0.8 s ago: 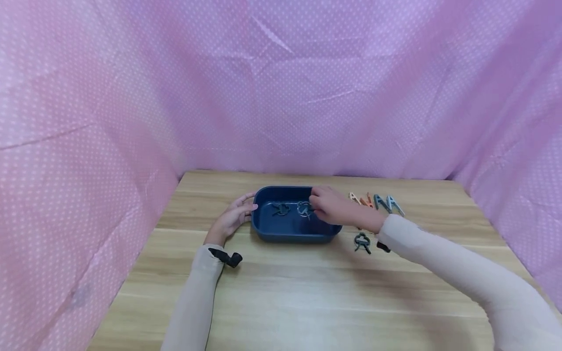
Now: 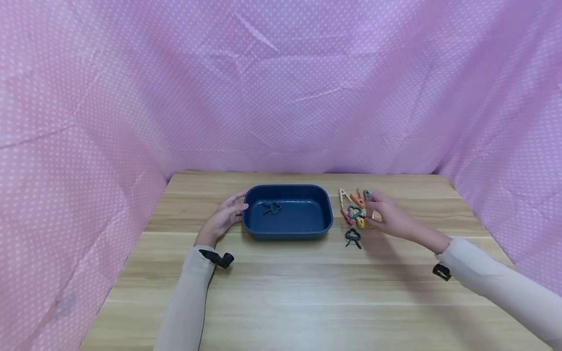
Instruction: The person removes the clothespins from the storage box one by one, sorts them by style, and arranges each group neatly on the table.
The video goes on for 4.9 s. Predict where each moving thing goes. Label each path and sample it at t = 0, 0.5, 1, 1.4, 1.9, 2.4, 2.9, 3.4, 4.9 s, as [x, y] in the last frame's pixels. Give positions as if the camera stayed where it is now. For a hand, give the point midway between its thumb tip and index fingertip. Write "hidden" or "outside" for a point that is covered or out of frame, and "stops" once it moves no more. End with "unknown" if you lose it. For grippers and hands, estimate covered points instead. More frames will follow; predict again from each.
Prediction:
dark green plant clip: [356, 213] [369, 231] [368, 236] stops
right hand: [368, 221] [381, 239] [380, 245] [378, 246] [366, 229] [327, 208] [279, 203] [266, 210] [272, 217]

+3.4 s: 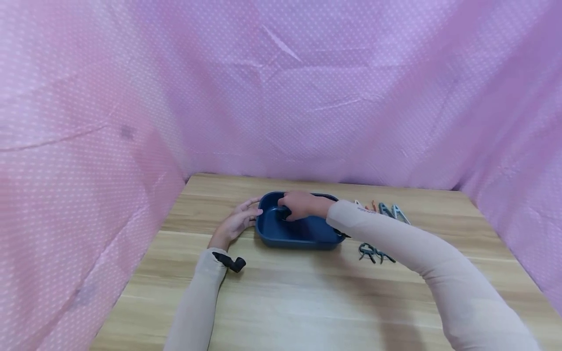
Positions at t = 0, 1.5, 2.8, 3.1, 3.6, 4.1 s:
dark green plant clip: [284, 213] [289, 218] [297, 215] [311, 207] [352, 209] [388, 223]
right hand: [281, 216] [286, 223] [296, 218] [310, 210] [353, 213] [392, 225]

